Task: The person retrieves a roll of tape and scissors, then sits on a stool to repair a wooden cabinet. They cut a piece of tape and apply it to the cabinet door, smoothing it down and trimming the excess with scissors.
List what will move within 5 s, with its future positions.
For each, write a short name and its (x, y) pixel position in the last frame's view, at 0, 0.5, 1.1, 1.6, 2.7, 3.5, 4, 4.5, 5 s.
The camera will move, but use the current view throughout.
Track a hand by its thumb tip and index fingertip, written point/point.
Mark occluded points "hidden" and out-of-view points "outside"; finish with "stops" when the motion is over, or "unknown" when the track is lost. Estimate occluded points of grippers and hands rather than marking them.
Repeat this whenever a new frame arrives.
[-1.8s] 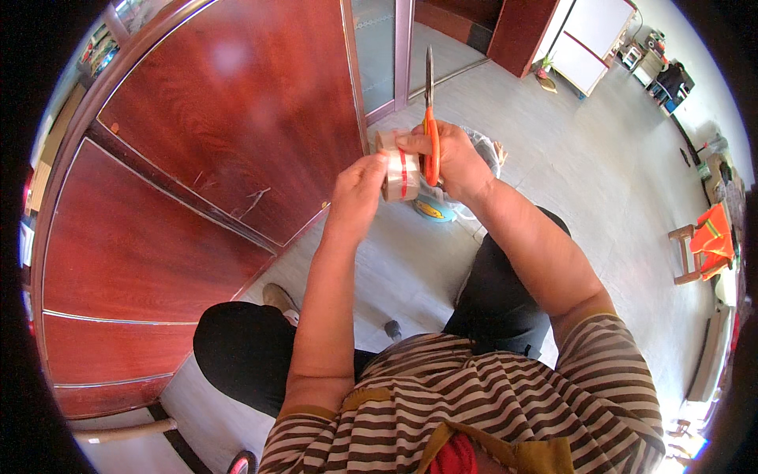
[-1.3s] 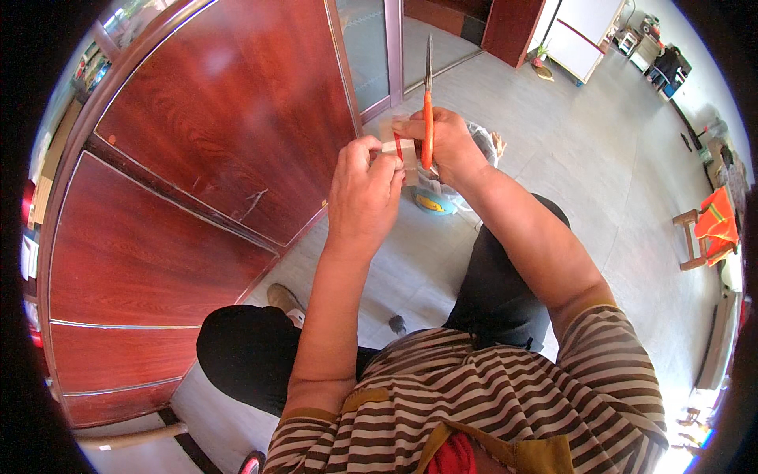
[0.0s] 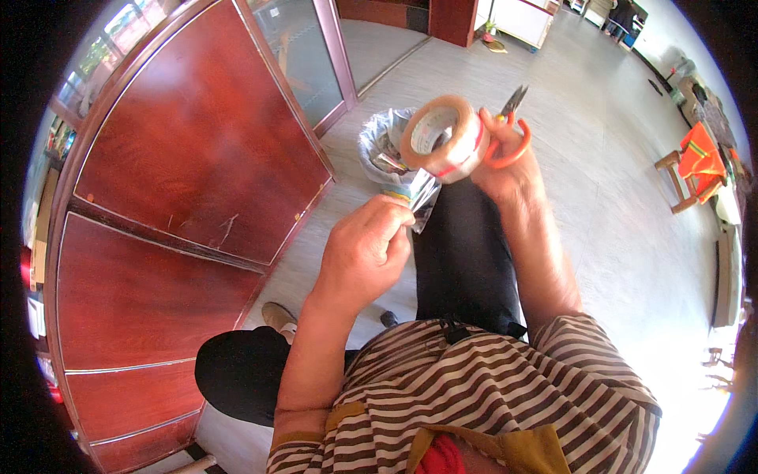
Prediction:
roll of clear packing tape: (444, 139) (489, 175) (498, 186) (477, 200) stops
orange and yellow handled scissors: (507, 124) (542, 171) (540, 172) (552, 189) (411, 293) (408, 287) (416, 286) (425, 287) (460, 300)
left hand: (403, 225)/(404, 219) (428, 223)/(418, 178) (413, 230)/(397, 200) (397, 235)/(394, 208) (355, 246)/(343, 208) (351, 247)/(336, 208) (322, 218)/(315, 190) (367, 227)/(360, 226) (367, 224)/(358, 224)
right hand: (483, 111)/(483, 110) (509, 159)/(495, 153) (517, 165)/(498, 161) (532, 178)/(516, 186) (383, 303)/(384, 300) (372, 298)/(387, 309) (369, 301)/(388, 312) (368, 308)/(387, 307) (395, 308)/(392, 295)

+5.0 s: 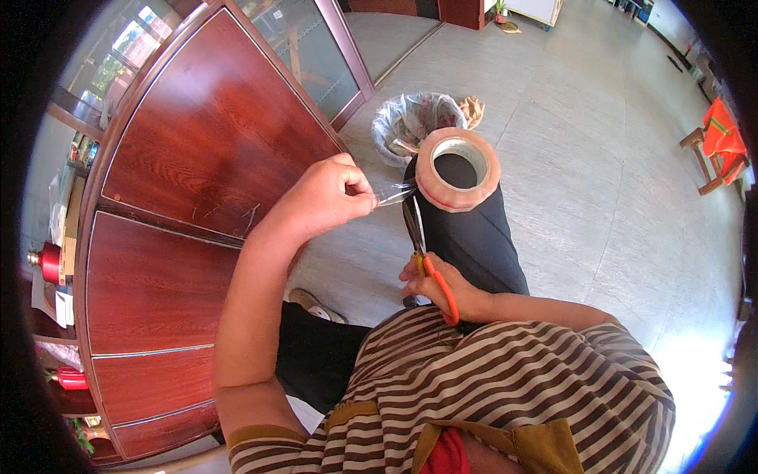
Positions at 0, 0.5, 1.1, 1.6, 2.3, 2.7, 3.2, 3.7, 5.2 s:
orange and yellow handled scissors: (424, 261) (407, 237) (404, 243) (401, 249) (369, 211) (347, 222) (401, 230) (379, 229) (379, 229)
piece of clear tape: hidden hidden (377, 201) (366, 204) (299, 198) (264, 218) (264, 211) (266, 184) (233, 194)
left hand: (373, 204)/(365, 204) (370, 206)/(361, 206) (361, 208)/(349, 208) (353, 213)/(339, 212) (293, 203)/(294, 210) (257, 218)/(261, 221) (257, 215)/(261, 216) (262, 186)/(264, 195) (232, 165)/(237, 177)
right hand: (407, 287)/(407, 275) (392, 257)/(394, 246) (391, 262)/(405, 264) (390, 264)/(404, 273) (379, 225)/(391, 214) (367, 227)/(381, 213) (409, 237)/(417, 232) (357, 212)/(360, 207) (241, 34)/(248, 26)

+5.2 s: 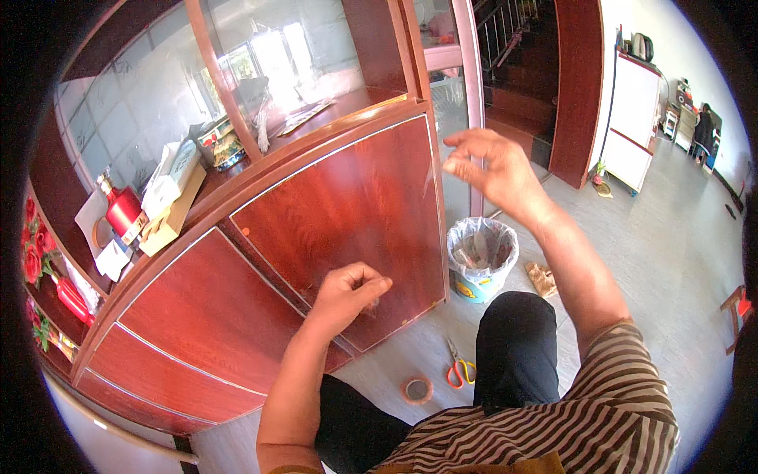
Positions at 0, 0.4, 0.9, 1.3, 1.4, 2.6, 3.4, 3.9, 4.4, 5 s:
piece of clear tape: hidden (409, 113) (379, 91) (394, 83) (402, 81) (401, 82) (392, 94) (401, 89) (405, 85) (405, 91)
left hand: (383, 278)/(380, 288) (396, 261)/(423, 237) (325, 138)/(335, 127) (350, 120)/(330, 116) (367, 114)/(346, 108) (384, 105)/(364, 101) (376, 109)/(367, 96) stops
right hand: (448, 169)/(453, 161) (417, 108)/(416, 112) (395, 91)/(396, 98) (404, 80)/(405, 89) (411, 79)/(416, 86) (413, 84)/(424, 82) (406, 96)/(413, 92) (426, 86)/(430, 81) (419, 68)/(413, 63) (412, 80)/(407, 72)

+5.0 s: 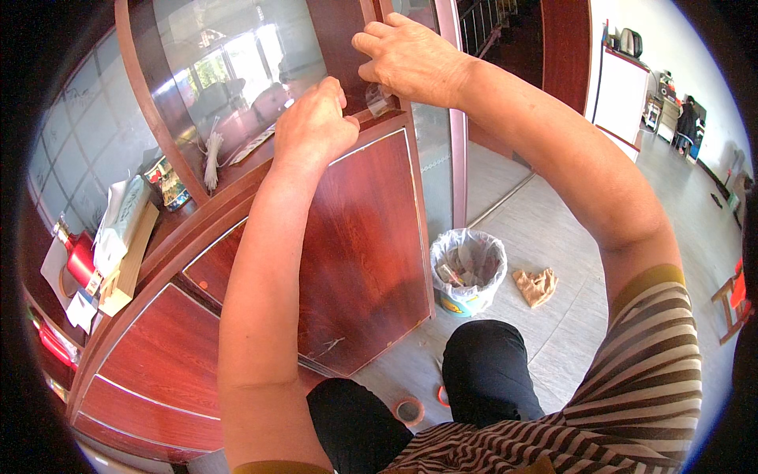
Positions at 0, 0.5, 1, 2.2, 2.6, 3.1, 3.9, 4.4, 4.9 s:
left hand: (347, 121)/(332, 105) (347, 121)/(333, 105) (345, 121)/(332, 107) (353, 119)/(338, 106) (353, 119)/(339, 106) (352, 118)/(339, 106) (356, 116)/(340, 107) (385, 104)/(339, 102) (396, 108)/(346, 98)

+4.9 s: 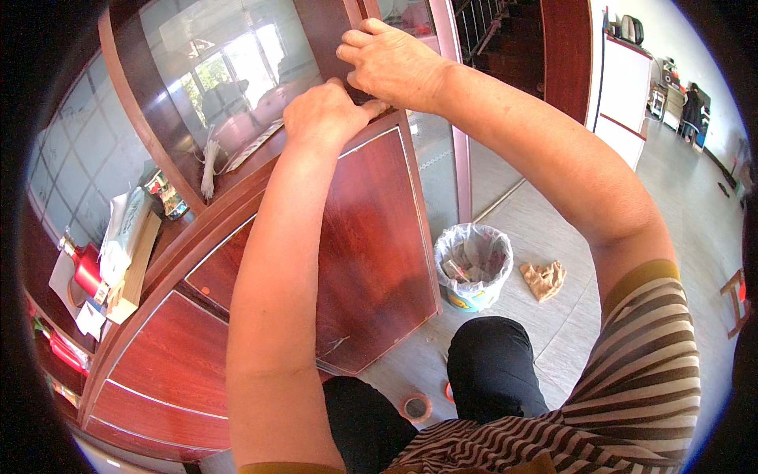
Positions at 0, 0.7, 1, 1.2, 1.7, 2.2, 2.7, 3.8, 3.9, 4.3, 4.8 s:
left hand: (391, 106)/(341, 98) (387, 106)/(351, 92) (383, 106)/(349, 94) (386, 104)/(348, 94) (384, 107)/(346, 96) (384, 106)/(347, 95) (382, 105)/(344, 95) (341, 117)/(352, 108) (340, 120)/(354, 109) (332, 131)/(359, 116) (373, 107)/(378, 110)
right hand: (381, 93)/(373, 80) (384, 81)/(376, 67) (375, 64)/(364, 46) (369, 43)/(354, 11) (380, 81)/(323, 23) (358, 55)/(305, 23) (444, 174)/(446, 155) (427, 235)/(429, 229) (427, 237)/(427, 231) (425, 243)/(428, 241) (416, 251)/(418, 248)

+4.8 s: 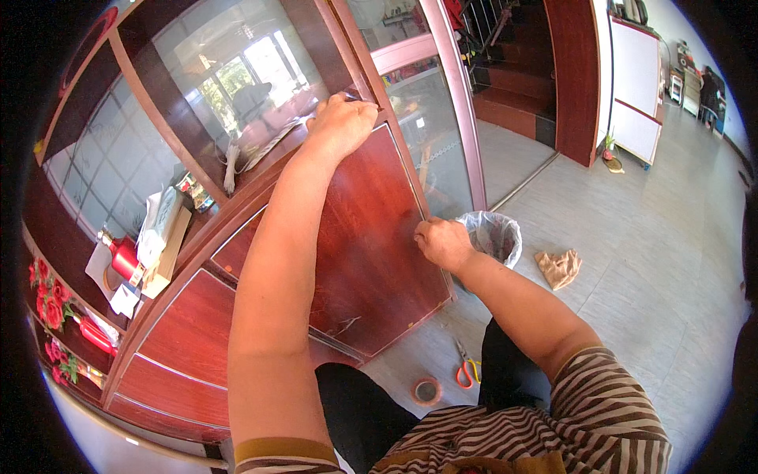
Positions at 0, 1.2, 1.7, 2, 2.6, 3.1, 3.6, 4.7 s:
left hand: (365, 109)/(373, 110) (350, 159)/(331, 131) (365, 317)/(363, 299) (373, 326)/(370, 309) (399, 326)/(399, 308) (404, 334)/(405, 317) (399, 330)/(399, 314) (394, 329)/(392, 313)
right hand: (419, 237)/(422, 235) (431, 264)/(436, 263) (447, 342)/(451, 339) (399, 198)/(401, 190) (357, 96)/(387, 48) (361, 88)/(394, 60) (362, 80)/(388, 70) (376, 83)/(390, 65)

